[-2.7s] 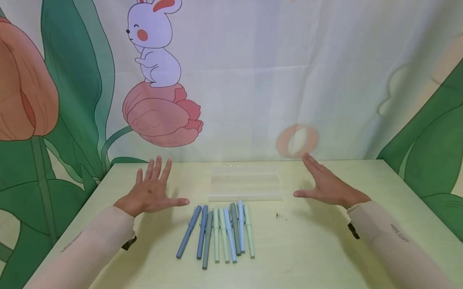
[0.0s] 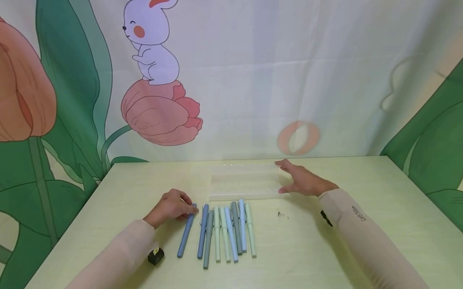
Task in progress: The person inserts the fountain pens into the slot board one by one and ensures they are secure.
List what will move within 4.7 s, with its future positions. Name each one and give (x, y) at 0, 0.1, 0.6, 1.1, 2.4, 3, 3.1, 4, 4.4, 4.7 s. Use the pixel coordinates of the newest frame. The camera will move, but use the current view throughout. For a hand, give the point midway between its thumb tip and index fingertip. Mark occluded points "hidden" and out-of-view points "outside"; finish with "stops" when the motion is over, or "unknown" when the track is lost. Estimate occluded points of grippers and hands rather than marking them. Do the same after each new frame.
blue fountain pen: (187, 230) (188, 231) (191, 218) (199, 198) (244, 175) (264, 167) (266, 166) (270, 171) stops
left hand: (197, 203) (198, 203) (197, 190) (205, 172) (246, 154) (262, 147) (264, 147) (269, 151) (269, 151) (259, 150)

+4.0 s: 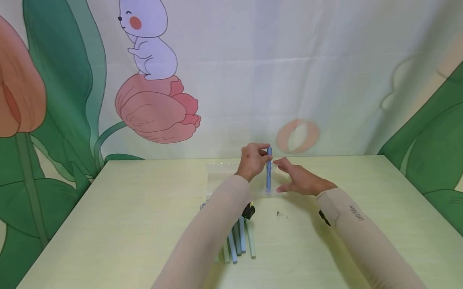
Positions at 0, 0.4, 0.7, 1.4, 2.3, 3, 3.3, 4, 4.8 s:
blue fountain pen: (204, 236) (204, 236) (204, 236) (204, 236) (204, 236) (204, 232) (203, 233) (201, 227) (204, 211)
left hand: (268, 150) (268, 149) (258, 149) (231, 162) (203, 194) (205, 200) (207, 200) (206, 195) (210, 175)

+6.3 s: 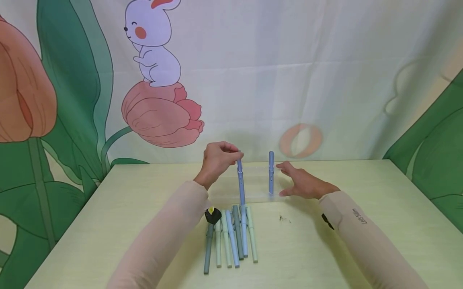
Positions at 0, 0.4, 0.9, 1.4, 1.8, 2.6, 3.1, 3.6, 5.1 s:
blue fountain pen: (241, 180) (248, 177) (258, 174) (263, 172) stops
left hand: (240, 152) (247, 151) (257, 150) (262, 149) (263, 150) (264, 155) (252, 155) (237, 166) (211, 206)

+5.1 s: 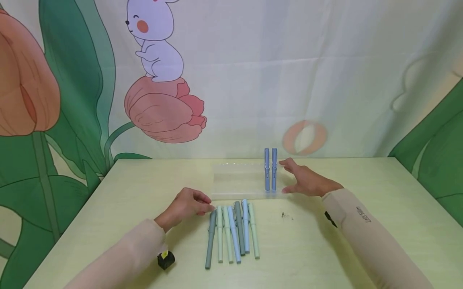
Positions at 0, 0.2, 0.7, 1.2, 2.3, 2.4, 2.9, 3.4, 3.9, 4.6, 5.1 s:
gray-green fountain pen: (211, 238) (211, 238) (208, 247) (203, 245) (213, 211) (213, 206) (226, 192) (239, 183) (250, 175) (258, 171) (260, 170)
left hand: (214, 201) (213, 204) (214, 208) (214, 205) (217, 176) (218, 173) (229, 161) (241, 154) (251, 149) (258, 147) (260, 148)

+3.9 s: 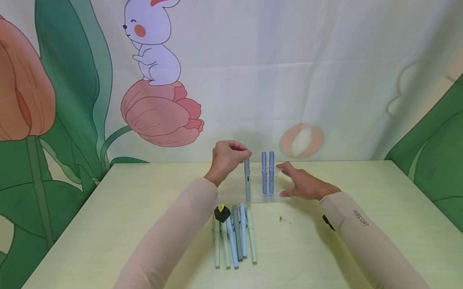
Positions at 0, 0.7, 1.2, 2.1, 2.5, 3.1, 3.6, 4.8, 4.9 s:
gray-green fountain pen: (247, 177) (256, 173) stops
left hand: (248, 151) (255, 150) (257, 150) (257, 155) (250, 156) (238, 168) (218, 188) (218, 208) (218, 208)

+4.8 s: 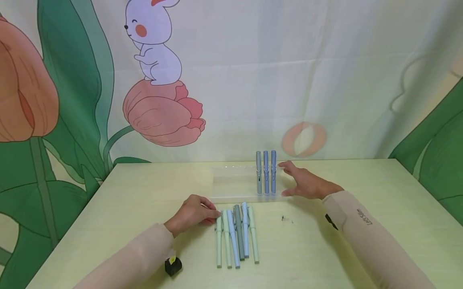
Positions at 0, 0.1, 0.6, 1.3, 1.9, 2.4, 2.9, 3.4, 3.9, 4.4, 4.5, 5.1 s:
pale green fountain pen: (219, 239) (219, 239) (217, 240) (213, 234) (217, 219) (226, 201) (235, 184) (240, 176) (247, 171) (251, 171) stops
left hand: (219, 208) (220, 208) (220, 207) (218, 200) (221, 187) (227, 174) (235, 159) (239, 152) (245, 149) (250, 150) (251, 150) (252, 155)

